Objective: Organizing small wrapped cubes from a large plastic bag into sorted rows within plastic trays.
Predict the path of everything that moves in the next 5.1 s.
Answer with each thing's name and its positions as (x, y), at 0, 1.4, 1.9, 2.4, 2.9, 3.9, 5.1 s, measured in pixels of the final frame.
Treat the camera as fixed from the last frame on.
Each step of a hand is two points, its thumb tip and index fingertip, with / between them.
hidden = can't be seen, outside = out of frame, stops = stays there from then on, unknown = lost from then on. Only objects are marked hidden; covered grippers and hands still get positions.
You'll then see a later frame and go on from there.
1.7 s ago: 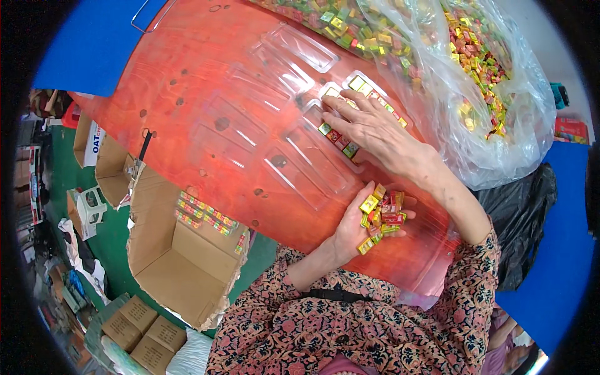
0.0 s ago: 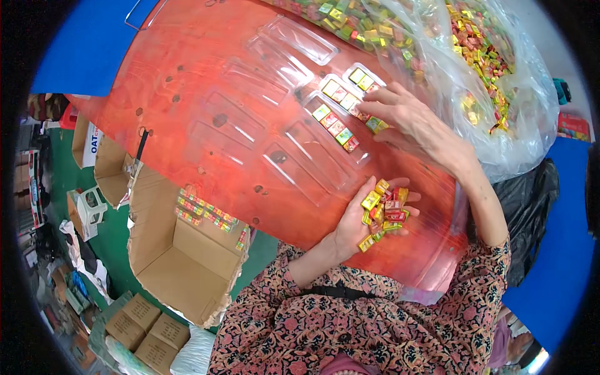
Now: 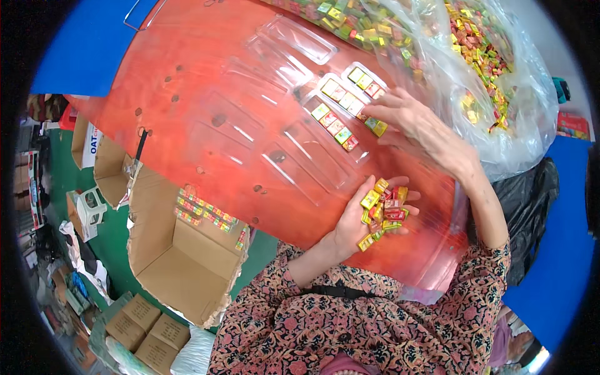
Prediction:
yellow wrapped cube: hidden (371, 149) (357, 150) (364, 155) stops
yellow wrapped cube: hidden hidden hidden (383, 186) (383, 182) (306, 105) (311, 104)
left hand: (369, 175)/(406, 178) (366, 177)/(397, 179) (365, 179)/(394, 180) (370, 177)/(402, 180) (367, 177)/(402, 180) (373, 177)/(407, 181) (368, 178)/(395, 182)
right hand: (385, 139)/(370, 115) (376, 154)/(381, 151) (366, 148)/(370, 142) (388, 171)/(387, 161) (386, 184)/(395, 180) (319, 103)/(315, 97) (343, 146)/(342, 130)

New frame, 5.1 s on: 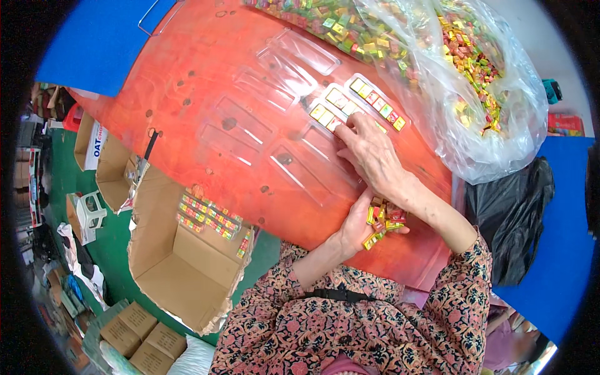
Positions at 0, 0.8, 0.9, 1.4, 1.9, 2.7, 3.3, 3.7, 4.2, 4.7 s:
handful of wrapped cubes: (384, 220) (363, 215) (364, 215) (365, 215) (364, 213) (369, 214) stops
yellow wrapped cube: hidden hidden hidden (393, 213) (380, 172) (339, 158) (334, 156) stops
red wrapped cube: hidden hidden hidden hidden hidden hidden (370, 196) (370, 199) (362, 159) (345, 155)
left hand: (369, 182)/(395, 185) (344, 179)/(379, 183) (345, 179)/(380, 182) (347, 179)/(383, 179) (347, 178)/(383, 175) (352, 179)/(383, 179) (349, 179)/(378, 181) (349, 178)/(379, 181) (354, 180)/(385, 177) (354, 183)/(382, 180)
right hand: (347, 151)/(345, 135) (380, 198)/(376, 190) (382, 201)/(376, 192) (389, 205)/(380, 192) (380, 159)/(378, 153) (351, 148)/(351, 144) (380, 200)/(374, 187) (376, 202)/(373, 189) (369, 161)/(375, 155) (357, 157)/(353, 148)

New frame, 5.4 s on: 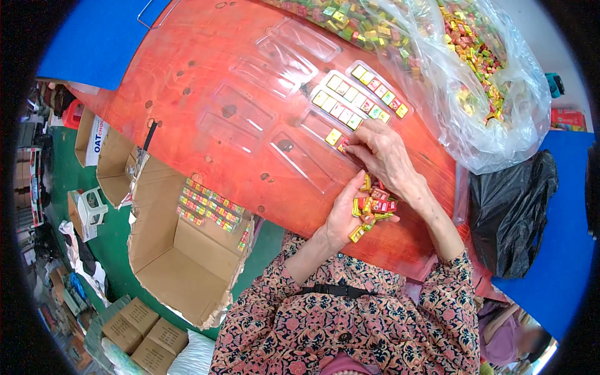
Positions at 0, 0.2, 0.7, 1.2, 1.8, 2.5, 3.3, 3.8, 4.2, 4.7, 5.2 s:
clear plastic tray: (336, 139) (336, 139) (336, 139) (336, 139) (336, 139) (336, 139) (330, 145) stops
red wrapped cube: hidden hidden hidden hidden (384, 189) (329, 127) (319, 138) stops
right hand: (354, 148)/(355, 141) (355, 148)/(352, 140) (360, 148)/(356, 138) (394, 171)/(388, 163) (387, 194)/(388, 181) (334, 124)/(335, 116) (323, 132)/(322, 125) (323, 138)/(328, 131) (342, 137)/(343, 132) (346, 148)/(349, 143) (394, 169)/(395, 162)

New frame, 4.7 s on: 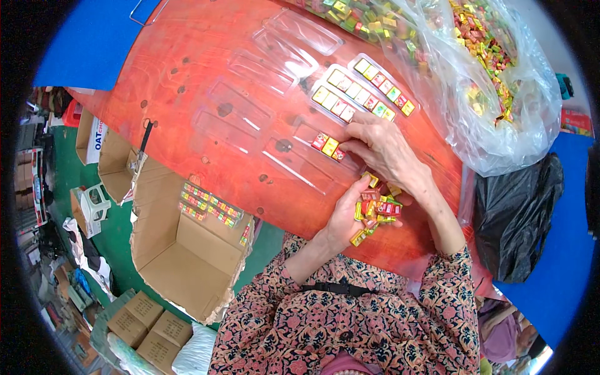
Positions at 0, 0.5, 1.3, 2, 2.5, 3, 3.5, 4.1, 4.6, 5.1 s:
yellow wrapped cube: (395, 188) (394, 184) (401, 177) (428, 184) hidden hidden hidden (430, 190) (416, 181) (416, 173)
red wrapped cube: hidden hidden hidden (387, 209) (387, 210) (389, 206) (390, 200) (397, 181) (382, 174) (380, 167)
right hand: (349, 147)/(352, 141) (399, 170)/(400, 163) (401, 182)/(397, 173) (402, 193)/(400, 183) (389, 222)/(390, 205) (391, 212)/(394, 202) (395, 200)/(391, 198) (406, 184)/(401, 184) (391, 178)/(391, 177) (390, 171)/(389, 170)

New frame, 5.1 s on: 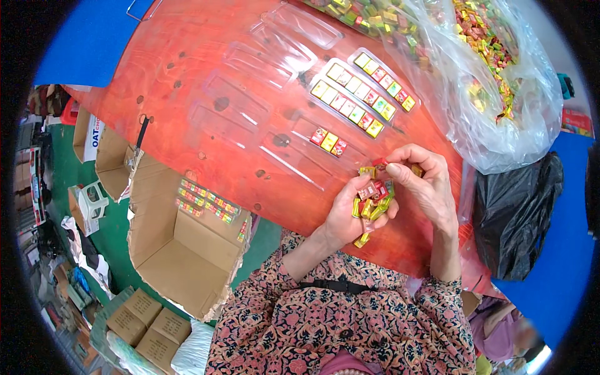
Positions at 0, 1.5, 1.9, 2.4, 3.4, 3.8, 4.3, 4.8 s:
handful of wrapped cubes: (372, 201) (374, 206) (368, 206) (352, 212) (349, 209) (352, 214) (361, 215) (367, 211)
yellow wrapped cube: (361, 240) (361, 242) (361, 242) (361, 242) (386, 179) (357, 158) (379, 183) (387, 178)
yellow wrapped cube: (416, 170) hidden (416, 176) (412, 179) (406, 185) (374, 160) (396, 179) hidden
red wrapped cube: (380, 163) (381, 185) (379, 178) (364, 200) (361, 196) (363, 202) hidden hidden
left hand: (363, 170)/(392, 177) (364, 173)/(395, 194) (364, 173)/(393, 182) (346, 178)/(377, 186) (341, 177)/(372, 182) (346, 184)/(373, 189) (356, 182)/(381, 185) (359, 179)/(385, 182)
right hand: (390, 167)/(388, 166) (389, 185)/(392, 187) (391, 177)/(389, 179) (382, 224)/(386, 206) (386, 185)/(389, 172) (369, 164)/(363, 151) (383, 191)/(378, 180) (388, 187)/(380, 167)

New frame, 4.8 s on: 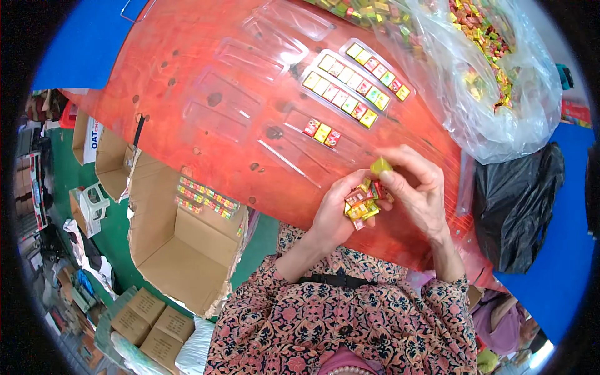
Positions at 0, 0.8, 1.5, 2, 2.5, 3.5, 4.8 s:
yellow wrapped cube: (381, 167) (343, 145) (342, 138) stops
yellow wrapped cube: hidden hidden hidden hidden (379, 148) hidden (407, 150)
left hand: (354, 170)/(381, 173) (352, 181)/(377, 187) (351, 179)/(378, 187) (353, 179)/(380, 187) (352, 177)/(380, 180) (348, 172)/(378, 175) (352, 171)/(379, 173)
right hand: (383, 176)/(374, 157) (348, 152)/(349, 144) (346, 156)/(348, 147) (347, 149)/(350, 142) (386, 153)/(386, 138) (376, 192)/(376, 176) (372, 152)/(372, 149)

